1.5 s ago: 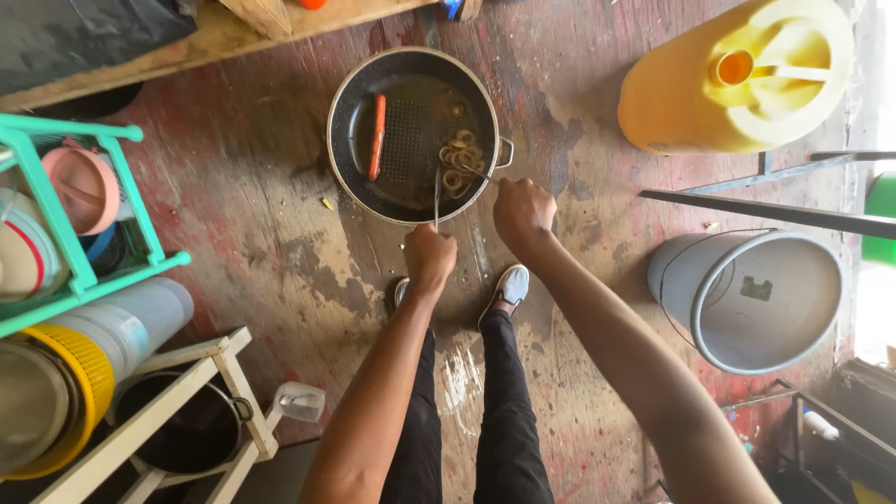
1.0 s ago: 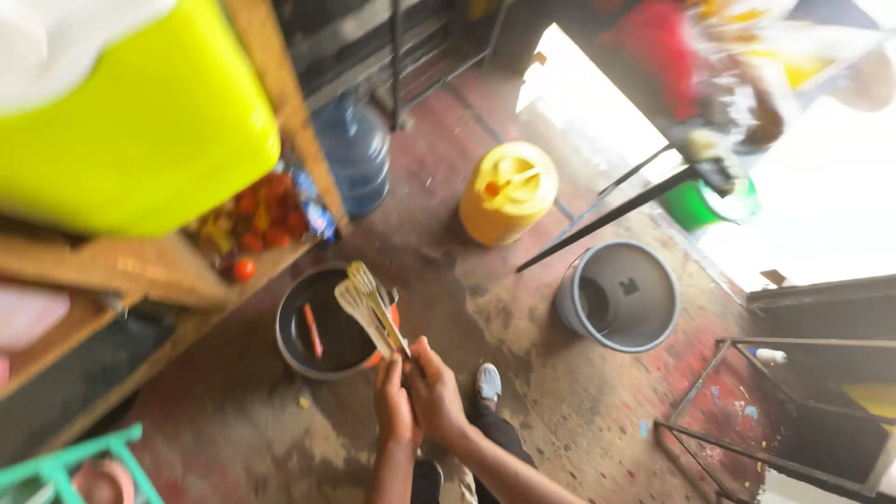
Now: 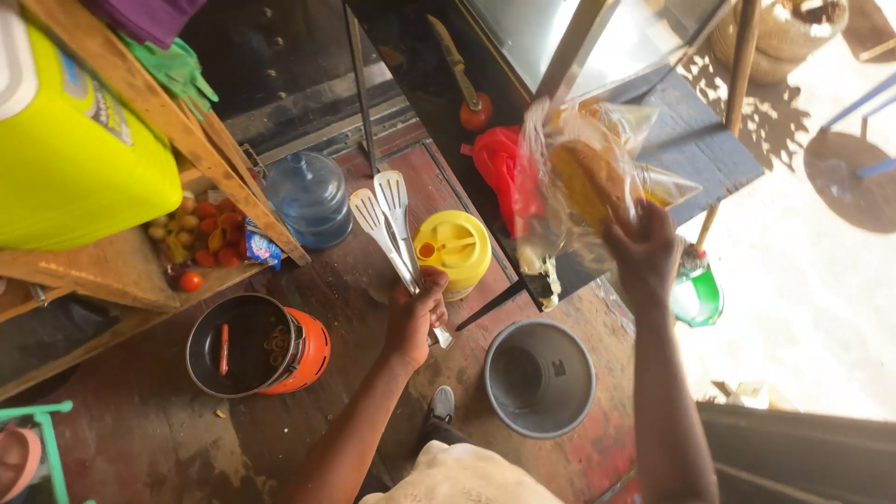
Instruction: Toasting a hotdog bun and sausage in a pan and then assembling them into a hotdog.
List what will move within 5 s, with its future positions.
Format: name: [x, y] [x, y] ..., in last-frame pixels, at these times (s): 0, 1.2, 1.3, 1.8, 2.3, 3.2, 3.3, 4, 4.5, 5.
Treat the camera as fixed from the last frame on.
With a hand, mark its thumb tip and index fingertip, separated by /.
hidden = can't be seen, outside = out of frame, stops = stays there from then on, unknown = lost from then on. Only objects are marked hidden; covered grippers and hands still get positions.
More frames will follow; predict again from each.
metal slotted tongs: [402, 259] [129, 492] [159, 487] outside outside [233, 366] [297, 367] [412, 360] [399, 380] [410, 355]
hotdog bun: [588, 185] [127, 483] [156, 454] [231, 335] stops
clear bread wrapper with blue label: [571, 182] outside [196, 490] [257, 497] [235, 471] [367, 368] [380, 362] [433, 395] [488, 463] outside
left hand: [444, 274]/[442, 281] outside outside/[191, 499] outside [245, 493]/outside [249, 382]/[280, 377] [310, 392]/[319, 417] [432, 407]/[435, 370] [436, 432]/[431, 397] [443, 379]/[436, 373]
right hand: [601, 226]/[631, 210] [134, 479]/[130, 415] [152, 427]/[166, 384] [230, 306]/[249, 306] [239, 321]/[251, 308] [374, 359]/[368, 352] [411, 355]/[400, 350] [421, 415]/[463, 374] [501, 440]/[489, 442] [821, 347]/[883, 338]

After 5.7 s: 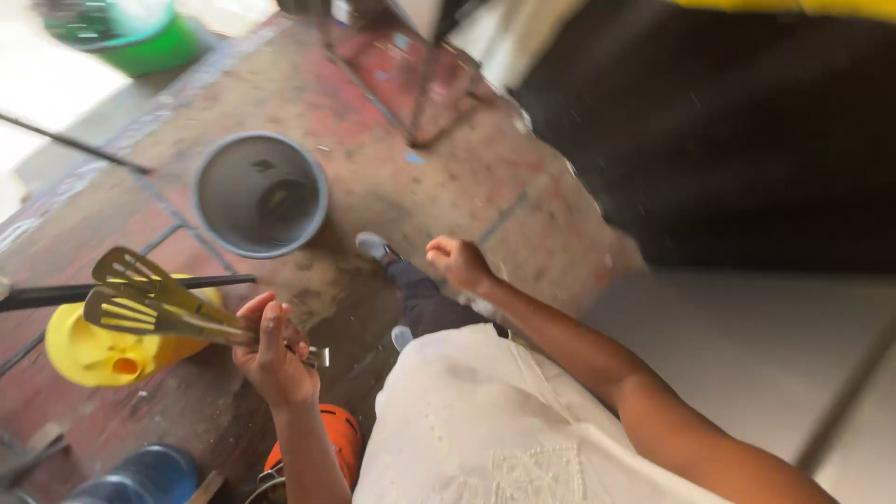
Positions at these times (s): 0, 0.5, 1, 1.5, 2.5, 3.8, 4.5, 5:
metal slotted tongs: [207, 322] [360, 307] outside outside outside outside outside outside
left hand: [271, 305]/[268, 300] [416, 300]/[414, 291] outside outside outside outside outside outside
right hand: [431, 255]/[427, 251] [526, 238]/[521, 233] outside outside outside outside outside outside

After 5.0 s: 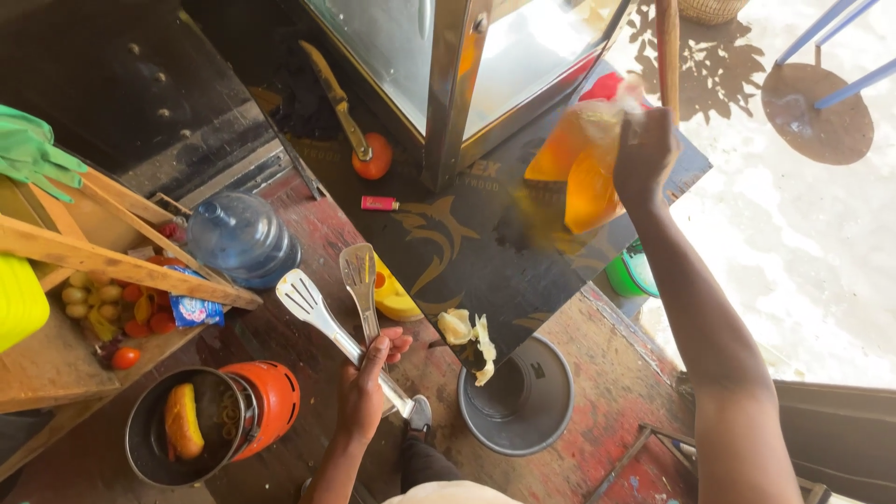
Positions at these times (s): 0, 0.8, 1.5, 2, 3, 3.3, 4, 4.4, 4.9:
metal slotted tongs: [358, 333] [359, 325] [412, 300] [383, 307] [403, 337] [364, 331] [323, 375] [330, 362] outside
plastic bags of yellow oil: [581, 165] [582, 153] [553, 152] stops
pale onion peel scraps: [468, 339] [468, 339] [468, 339] [468, 339] [538, 328] [558, 324] [639, 192] [626, 201] [626, 201]
left hand: [380, 343]/[403, 334] [384, 333]/[407, 327] [435, 311]/[457, 307] [412, 315]/[433, 312] [431, 345]/[448, 341] [396, 339]/[413, 333] [350, 374]/[375, 364] [357, 361]/[375, 345] outside/[175, 462]
right hand: [631, 116]/[645, 130] [632, 83]/[672, 102] [613, 111]/[602, 109] [532, 213]/[557, 197] [562, 345]/[550, 369] [573, 285]/[558, 308] [676, 127]/[681, 135] [459, 255]/[460, 254] outside

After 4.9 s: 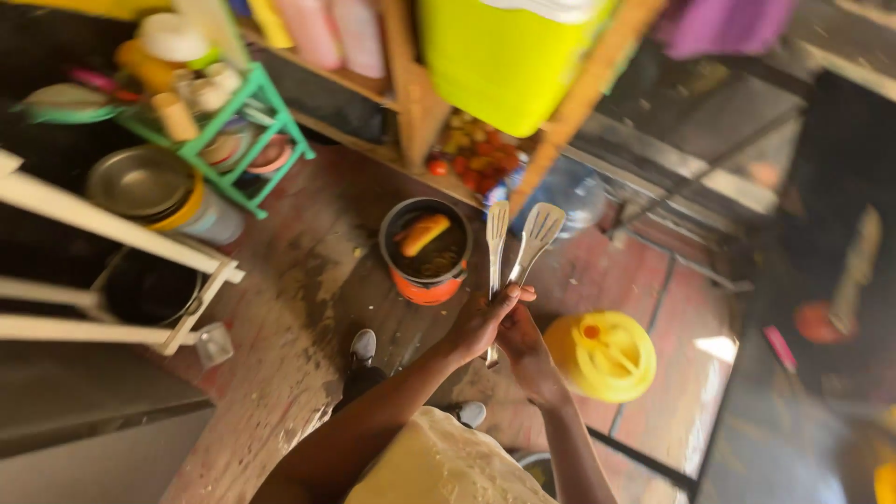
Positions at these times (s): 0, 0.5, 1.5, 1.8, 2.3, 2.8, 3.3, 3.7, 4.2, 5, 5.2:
metal slotted tongs: [504, 277] [299, 223] [249, 150] [276, 109] [314, 146] [315, 168] [388, 369] outside outside outside outside
white cutting board with green rim: [213, 31] [213, 31] [213, 31] [213, 31] [209, 5] outside [211, 87] [476, 264] [697, 466] [748, 474] [778, 481]
left hand: [517, 287]/[534, 294] [305, 213]/[332, 236] [247, 150]/[282, 162] [212, 38]/[244, 66] outside outside [134, 63]/[146, 50] [402, 253]/[432, 243] outside outside outside/[741, 497]
right hand: [484, 319]/[483, 307] [311, 266]/[310, 278] [243, 178]/[243, 184] [267, 130]/[264, 137] [295, 164]/[290, 167] [297, 192]/[286, 196] [360, 388]/[350, 396] outside outside outside outside

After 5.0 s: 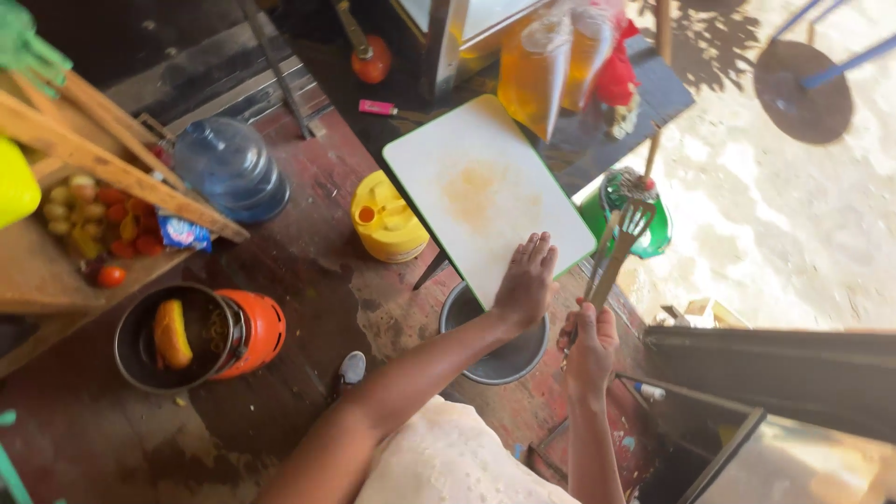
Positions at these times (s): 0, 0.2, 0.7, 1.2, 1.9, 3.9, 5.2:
metal slotted tongs: [608, 269] [520, 217] [443, 195] hidden hidden hidden [426, 187]
left hand: [546, 279]/[550, 249] [474, 249]/[464, 236] [200, 427]/[207, 419] outside outside unknown
right hand: [587, 305]/[579, 305] [529, 256]/[523, 262] [501, 202]/[519, 179] [213, 223]/[218, 209] unknown

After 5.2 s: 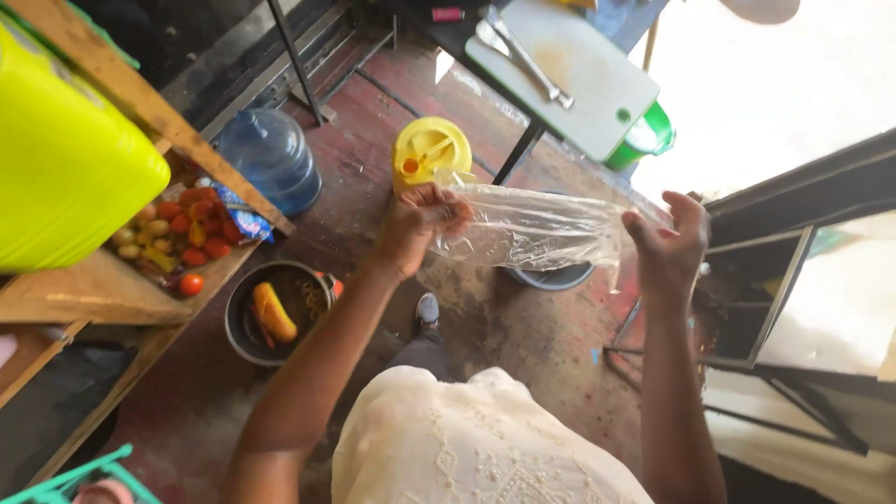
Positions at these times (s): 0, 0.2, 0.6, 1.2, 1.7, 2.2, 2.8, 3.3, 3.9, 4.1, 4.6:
plain clear plastic bag: [535, 231] [555, 157] [565, 113] [604, 82] [555, 133] [590, 108] [591, 154] [637, 138] [573, 126] [577, 120] [526, 99]
left hand: [467, 206]/[458, 207] [507, 145]/[503, 165] [442, 74]/[434, 65] [522, 102]/[525, 106] [550, 76]/[533, 113] [558, 76]/[562, 67] [556, 102]/[562, 108] [604, 88]/[592, 101] [551, 142]/[523, 64] [542, 128]/[543, 112] [572, 157]/[558, 115]
right hand: [623, 213]/[667, 196] [524, 193]/[553, 168] [627, 84]/[621, 77] [674, 53]/[669, 48] [554, 103]/[554, 106] [602, 105]/[630, 45] [587, 101]/[566, 106] [668, 71]/[673, 87] [623, 115]/[623, 118] [649, 133]/[607, 122] [577, 111]/[566, 106]

